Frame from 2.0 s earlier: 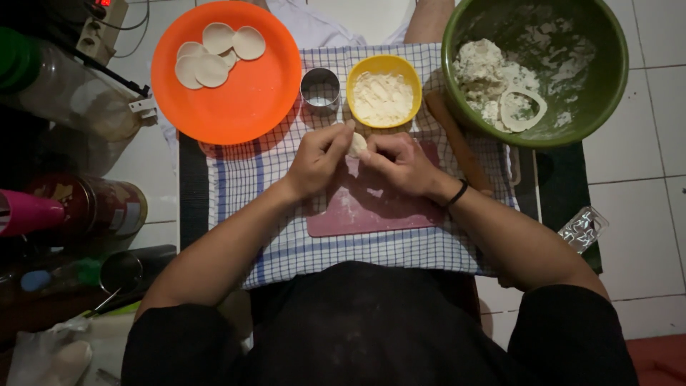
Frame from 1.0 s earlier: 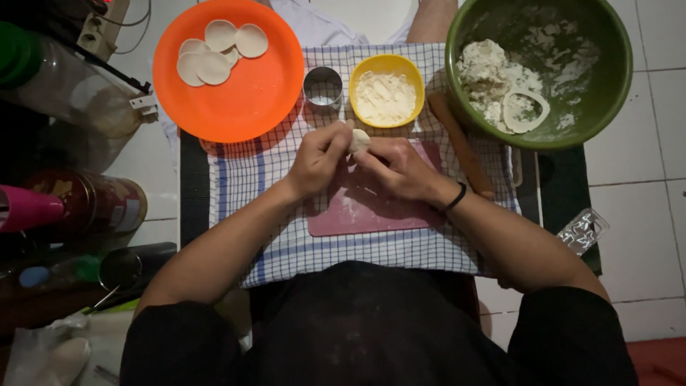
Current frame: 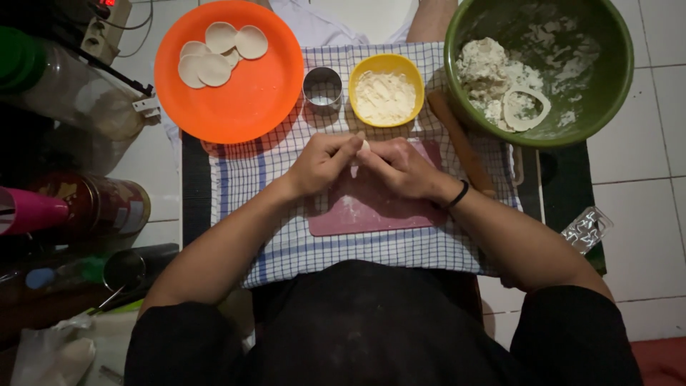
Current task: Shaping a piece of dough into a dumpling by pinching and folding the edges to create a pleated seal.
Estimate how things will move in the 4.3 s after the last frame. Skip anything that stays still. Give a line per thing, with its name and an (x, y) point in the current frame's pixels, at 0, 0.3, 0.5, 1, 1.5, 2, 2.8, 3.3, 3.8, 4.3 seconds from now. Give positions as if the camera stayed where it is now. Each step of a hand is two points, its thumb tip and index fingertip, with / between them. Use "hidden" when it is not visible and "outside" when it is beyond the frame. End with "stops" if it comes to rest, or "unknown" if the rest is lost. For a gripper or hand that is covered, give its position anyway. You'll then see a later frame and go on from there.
left hand: (360, 137)/(352, 170) (361, 132)/(350, 166) (352, 129)/(342, 166) (358, 133)/(345, 166) (359, 133)/(346, 167) (351, 127)/(345, 166) (361, 133)/(348, 165) (356, 128)/(351, 153) stops
right hand: (358, 153)/(375, 174) (355, 160)/(370, 173) (360, 146)/(370, 166) (358, 149)/(370, 171) (355, 155)/(378, 177) (350, 170)/(368, 179) (358, 154)/(374, 169) (355, 154)/(371, 170) (362, 140)/(364, 153) (355, 151)/(360, 160)

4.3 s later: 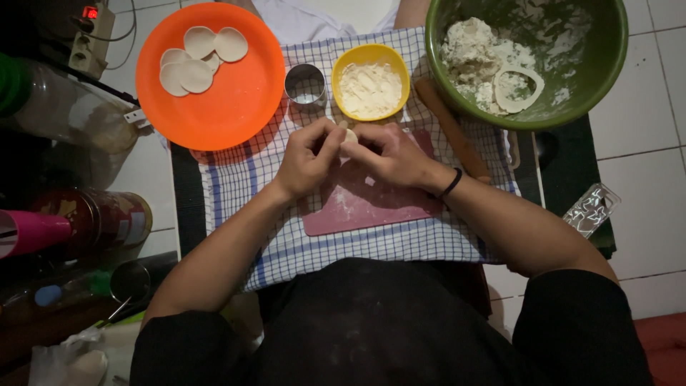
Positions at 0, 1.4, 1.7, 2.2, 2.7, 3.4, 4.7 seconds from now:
left hand: (342, 127)/(342, 149) (341, 126)/(333, 161) (346, 128)/(340, 162) (344, 133)/(336, 164) (344, 128)/(334, 165) (345, 129)/(334, 165) (349, 130)/(353, 142)

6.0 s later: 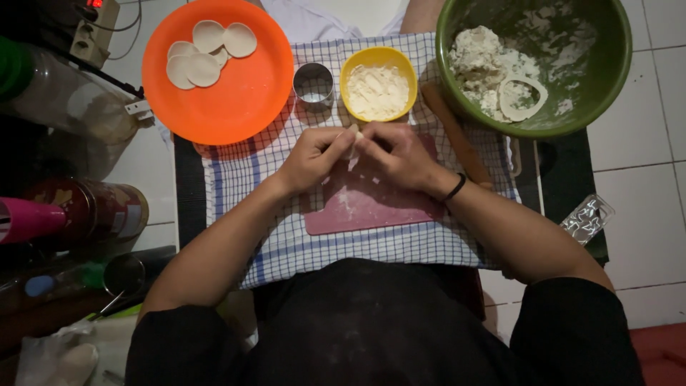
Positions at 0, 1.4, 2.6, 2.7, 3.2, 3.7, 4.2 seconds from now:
left hand: (354, 131)/(337, 166) (347, 130)/(341, 166) (357, 131)/(346, 161) (356, 129)/(349, 159) (353, 133)/(357, 143) (348, 128)/(350, 141) (355, 131)/(347, 161)
right hand: (357, 142)/(360, 151) (358, 140)/(362, 152) (348, 154)/(358, 164) (349, 154)/(365, 165) (351, 152)/(370, 166) (348, 148)/(360, 161) (359, 143)/(365, 158)

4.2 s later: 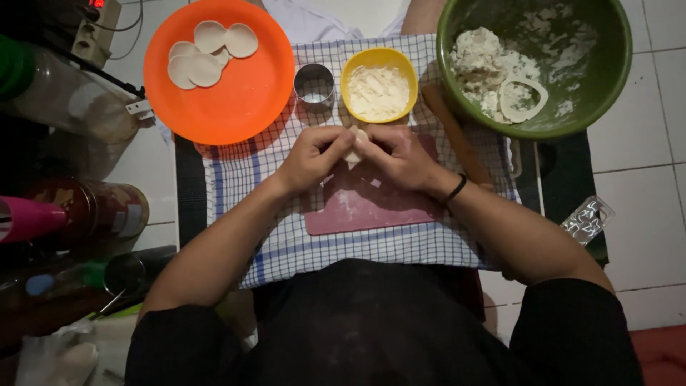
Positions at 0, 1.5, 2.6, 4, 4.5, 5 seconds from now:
small round dough wrapper: (356, 143) (329, 111) (309, 122) (338, 125) (346, 128) (348, 123)
left hand: (354, 132)/(346, 162) (322, 98)/(338, 120) (309, 114)/(323, 129) (330, 125)/(347, 129) (338, 128)/(355, 129) (343, 113)/(351, 139)
right hand: (358, 144)/(364, 159) (325, 201)/(310, 197) (500, 120)/(431, 103) unknown

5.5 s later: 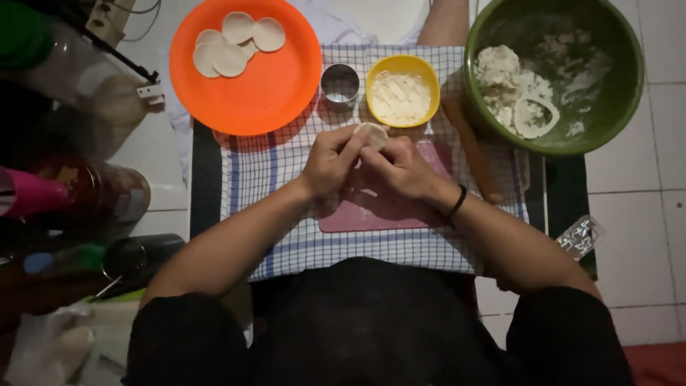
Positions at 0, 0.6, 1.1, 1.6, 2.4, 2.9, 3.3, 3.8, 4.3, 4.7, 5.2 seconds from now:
small round dough wrapper: (371, 136) (379, 142) (385, 130) (394, 118) (385, 119) (377, 137) (381, 133) (377, 130) (381, 131) stops
left hand: (379, 124)/(376, 159) (377, 128)/(387, 149) (382, 123)/(400, 126) (392, 111)/(398, 117) (381, 113)/(391, 113) (383, 125)/(397, 121) (388, 122)/(401, 115) (374, 117)/(380, 115) (378, 120)/(387, 124) (380, 119)/(390, 120) (389, 122)/(397, 134)
right hand: (363, 153)/(375, 171) (371, 147)/(379, 172) (377, 146)/(382, 162) (390, 131)/(397, 146) (375, 127)/(381, 149) (373, 139)/(378, 156) (388, 128)/(383, 143) (379, 137)/(381, 148) (377, 141)/(385, 160) (384, 130)/(390, 153) (384, 132)/(391, 154)

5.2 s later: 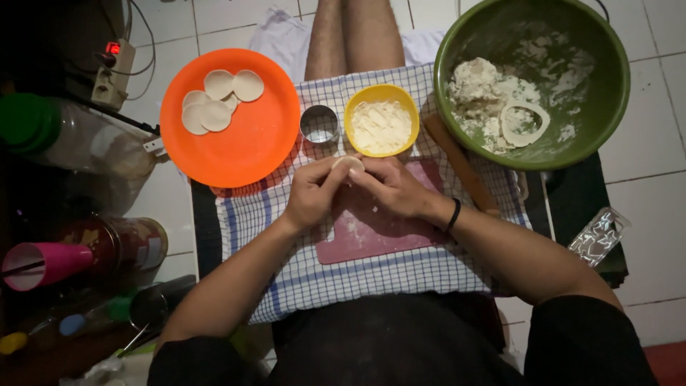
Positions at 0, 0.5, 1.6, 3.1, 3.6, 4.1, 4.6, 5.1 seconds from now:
small round dough wrapper: (348, 168) (349, 172) (345, 184) (359, 175) (357, 176) (353, 176) (352, 175) (361, 184)
left hand: (353, 162)/(363, 172) (354, 163)/(364, 179) (334, 152)/(366, 160) (356, 171)/(363, 173) (354, 170)/(356, 175) (354, 169)/(358, 178) (353, 169)/(353, 191) (357, 174)/(358, 191)
right hand: (348, 173)/(360, 191) (350, 186)/(363, 198) (347, 198)/(358, 202) (359, 178)/(372, 196) (351, 193)/(369, 201) (357, 184)/(368, 194) (358, 186)/(370, 196) (356, 191)/(374, 204)

